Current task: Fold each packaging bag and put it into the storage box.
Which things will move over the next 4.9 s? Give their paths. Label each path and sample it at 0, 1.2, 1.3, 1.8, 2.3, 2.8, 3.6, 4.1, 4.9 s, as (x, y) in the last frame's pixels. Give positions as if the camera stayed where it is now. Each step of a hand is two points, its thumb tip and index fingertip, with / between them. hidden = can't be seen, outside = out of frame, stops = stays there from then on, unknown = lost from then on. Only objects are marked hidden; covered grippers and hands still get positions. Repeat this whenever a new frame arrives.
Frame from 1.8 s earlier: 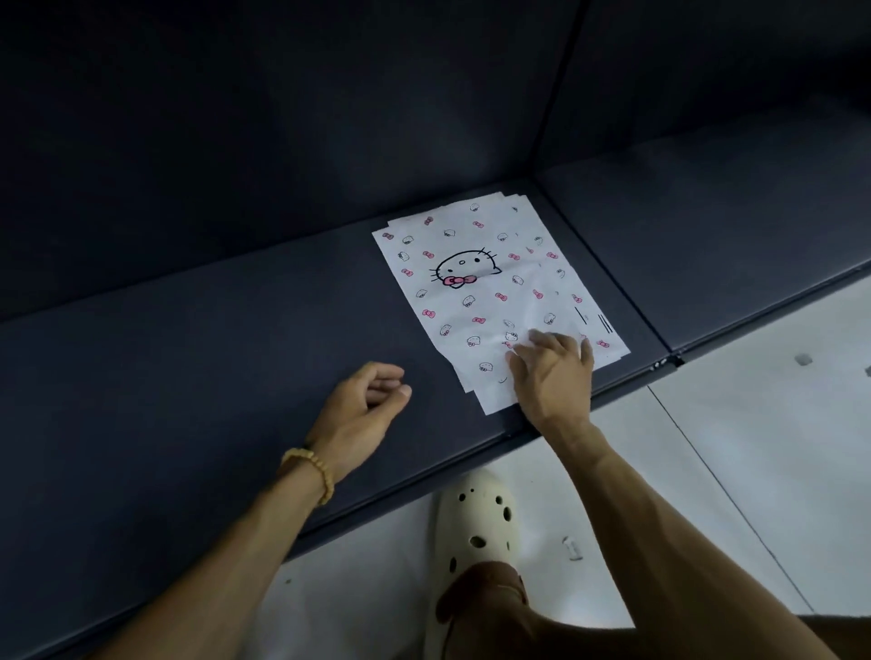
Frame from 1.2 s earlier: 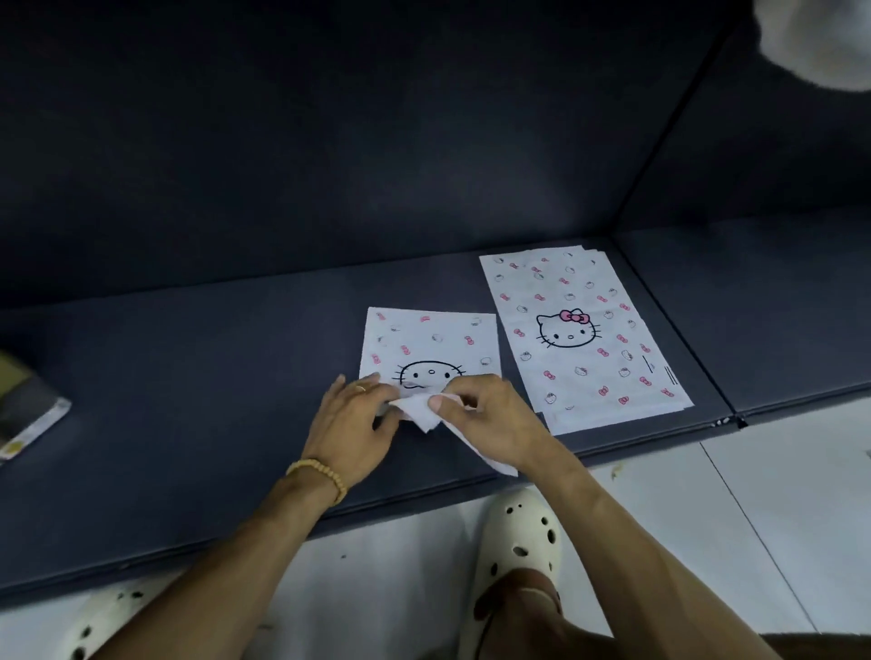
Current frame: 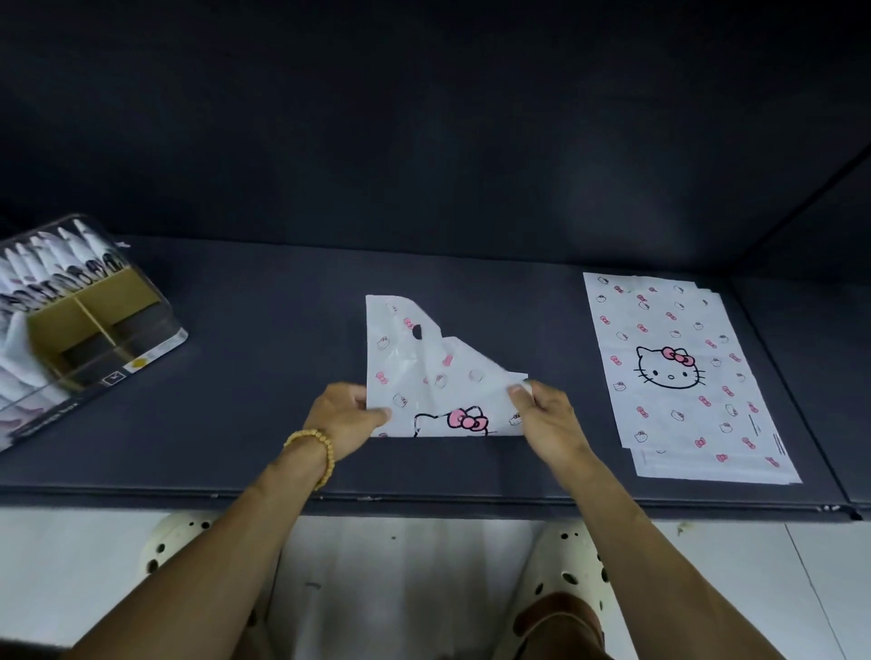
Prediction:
white Hello Kitty plastic bag: (438, 385) (420, 391) (423, 392) (422, 402) (413, 406) (413, 410) (414, 385) (403, 388) (403, 387)
left hand: (391, 409)/(391, 408) (370, 419)/(357, 403) (366, 409)/(351, 402) (359, 442)/(372, 372) (391, 452)/(394, 408) (373, 465)/(379, 416) (358, 385)/(349, 401) (336, 379)/(322, 393) (358, 403)/(357, 363)
right hand: (511, 389)/(507, 410) (485, 404)/(486, 411) (487, 419)/(488, 415) (486, 422)/(485, 415) (451, 420)/(459, 379) (468, 443)/(459, 402) (474, 389)/(477, 391) (469, 359)/(476, 364) (378, 398)/(367, 365)

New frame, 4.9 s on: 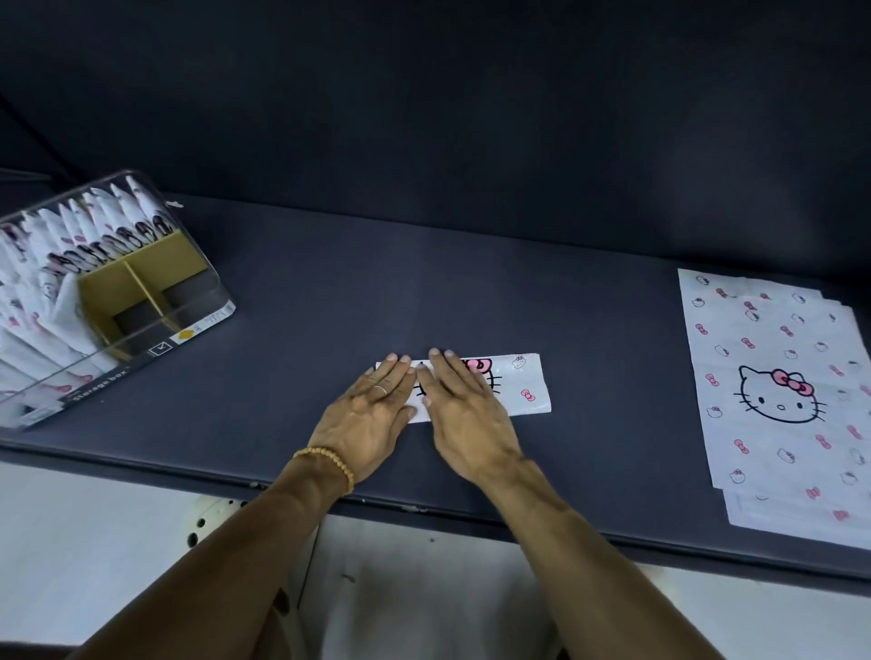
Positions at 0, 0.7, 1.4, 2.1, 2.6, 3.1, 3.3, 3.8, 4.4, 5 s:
white Hello Kitty plastic bag: (460, 386) (454, 412) (446, 451) (450, 430) (464, 431) (476, 427) (474, 422) (484, 429) (465, 432) (287, 352)
left hand: (410, 400)/(411, 355) (422, 464)/(412, 417) (436, 482)/(424, 482) (423, 418)/(412, 430) (447, 433)/(463, 408) (453, 426)/(465, 398) (452, 422)/(466, 384) (457, 425)/(467, 389) (453, 401)/(448, 354) (275, 338)/(287, 347)
right hand: (432, 396)/(422, 358) (486, 461)/(479, 427) (471, 466)/(471, 472) (484, 426)/(481, 441) (507, 415)/(501, 416) (503, 427)/(505, 412) (478, 446)/(479, 405) (540, 438)/(542, 417) (485, 425)/(494, 430) (310, 345)/(311, 345)

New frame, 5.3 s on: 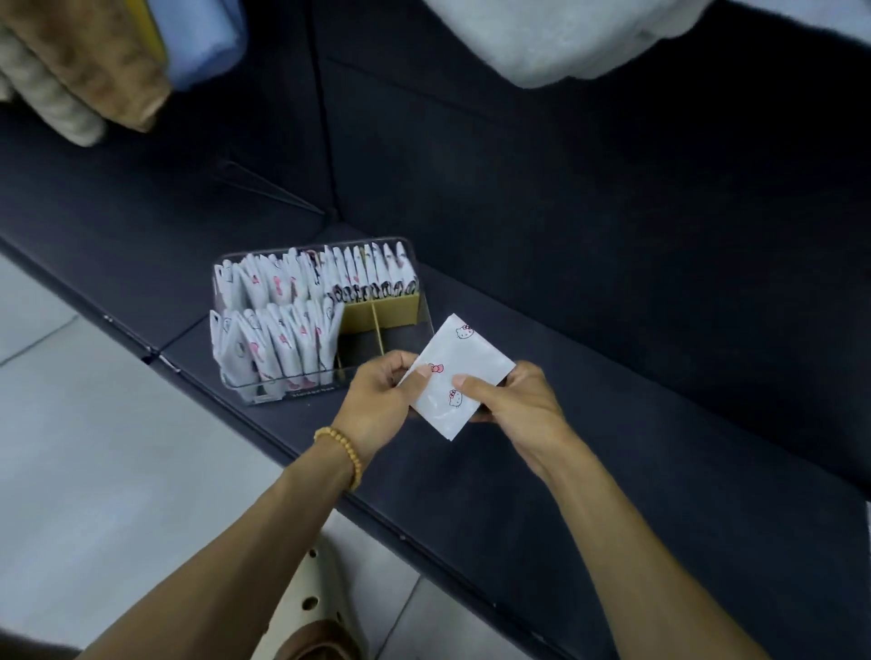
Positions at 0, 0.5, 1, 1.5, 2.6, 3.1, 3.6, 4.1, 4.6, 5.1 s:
white Hello Kitty plastic bag: (456, 376) (446, 246) (417, 250) (401, 238) (396, 257) hidden hidden hidden hidden hidden
white Hello Kitty plastic bag: outside outside outside outside outside outside outside outside outside (697, 594)
left hand: (426, 366)/(434, 373) (363, 319)/(369, 314) (358, 312)/(362, 305) (372, 321)/(371, 315) (403, 355)/(403, 347) (624, 515)/(621, 503) outside outside outside/(759, 649) (636, 616)/(650, 630)
right hand: (456, 379)/(448, 373) (455, 259)/(456, 263) (429, 260)/(421, 262) (410, 249)/(411, 250) (487, 322)/(490, 316) (804, 631)/(803, 614) outside outside outside (695, 645)/outside

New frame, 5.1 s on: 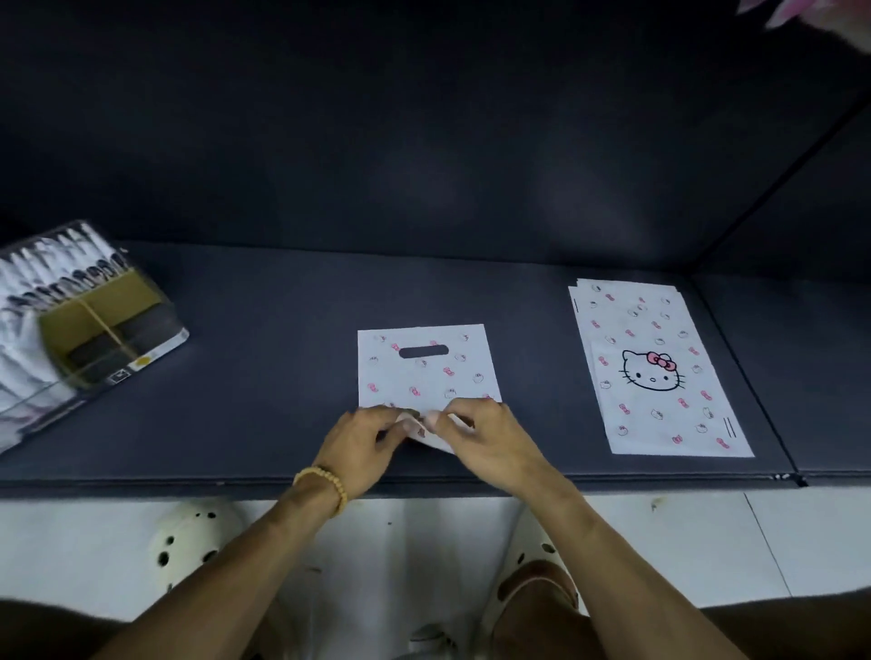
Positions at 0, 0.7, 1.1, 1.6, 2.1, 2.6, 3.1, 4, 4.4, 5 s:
white Hello Kitty plastic bag: (427, 382) (396, 400) (394, 401) (395, 400) (396, 400) (396, 398) (401, 381) stops
left hand: (408, 424)/(421, 427) (343, 406)/(334, 414) (333, 417)/(318, 390) (353, 457)/(372, 429) (369, 468)/(367, 415) (348, 466)/(351, 438) (349, 377)/(352, 376) (336, 394)/(353, 364) (354, 389)/(357, 355) (363, 399)/(358, 374)
right hand: (426, 413)/(445, 440) (463, 406)/(469, 426) (459, 396)/(471, 414) (457, 398)/(470, 417) (386, 472)/(395, 439) (472, 466)/(454, 448) (452, 393)/(457, 387) (459, 360)/(463, 364) (367, 387)/(367, 353) (458, 404)/(452, 374)

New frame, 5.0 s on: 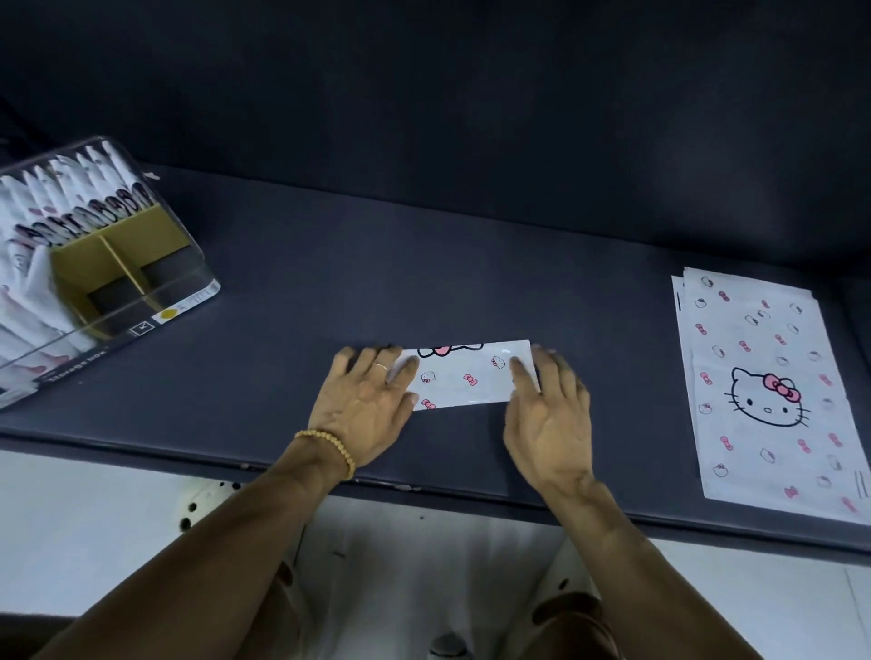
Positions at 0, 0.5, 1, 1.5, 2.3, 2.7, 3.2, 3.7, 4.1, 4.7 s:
white Hello Kitty plastic bag: (456, 376) (430, 423) (431, 421) (435, 409) (442, 414) (449, 413) (451, 412) (449, 406) (437, 377) (224, 331)
left hand: (412, 391)/(408, 357) (375, 526)/(392, 465) (424, 472)/(418, 458) (414, 409)/(393, 440) (433, 441)/(416, 405) (431, 409)/(449, 368) (425, 407)/(440, 362) (438, 408)/(443, 361) (412, 368)/(417, 377) (155, 353)/(161, 357)
right hand: (522, 409)/(518, 371) (468, 459)/(451, 419) (455, 451)/(449, 448) (465, 408)/(466, 418) (470, 388)/(478, 380) (462, 430)/(466, 395) (488, 428)/(492, 394) (470, 412)/(485, 432) (471, 363)/(466, 374) (263, 317)/(256, 325)

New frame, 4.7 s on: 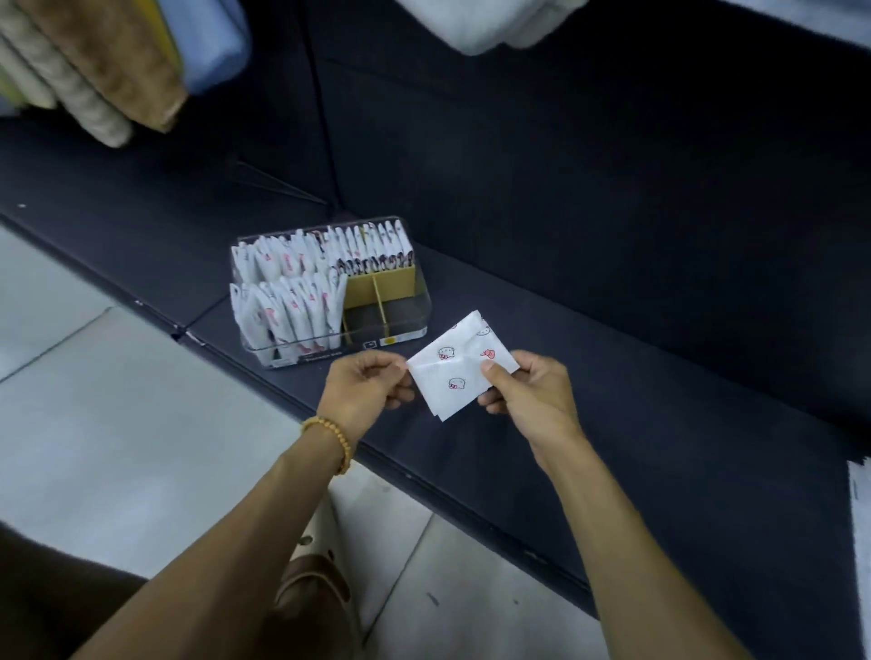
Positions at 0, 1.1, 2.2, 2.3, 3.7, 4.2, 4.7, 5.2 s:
white Hello Kitty plastic bag: (461, 365) (357, 301) stops
white Hello Kitty plastic bag: outside outside outside outside (793, 522) (623, 494) (582, 481) (571, 474)
left hand: (402, 365)/(409, 369) (303, 352)/(304, 349) (509, 422)/(513, 419) (558, 447)/(564, 443) (700, 536)/(703, 493) (574, 475)/(581, 495) (522, 466)/(501, 477) (512, 453)/(494, 455)
right hand: (485, 364)/(480, 368) (344, 302)/(344, 317) (625, 432)/(623, 423) (703, 485)/(701, 477) (822, 591)/(812, 617) (679, 517)/(674, 536) (657, 505)/(663, 536) (644, 490)/(652, 519)

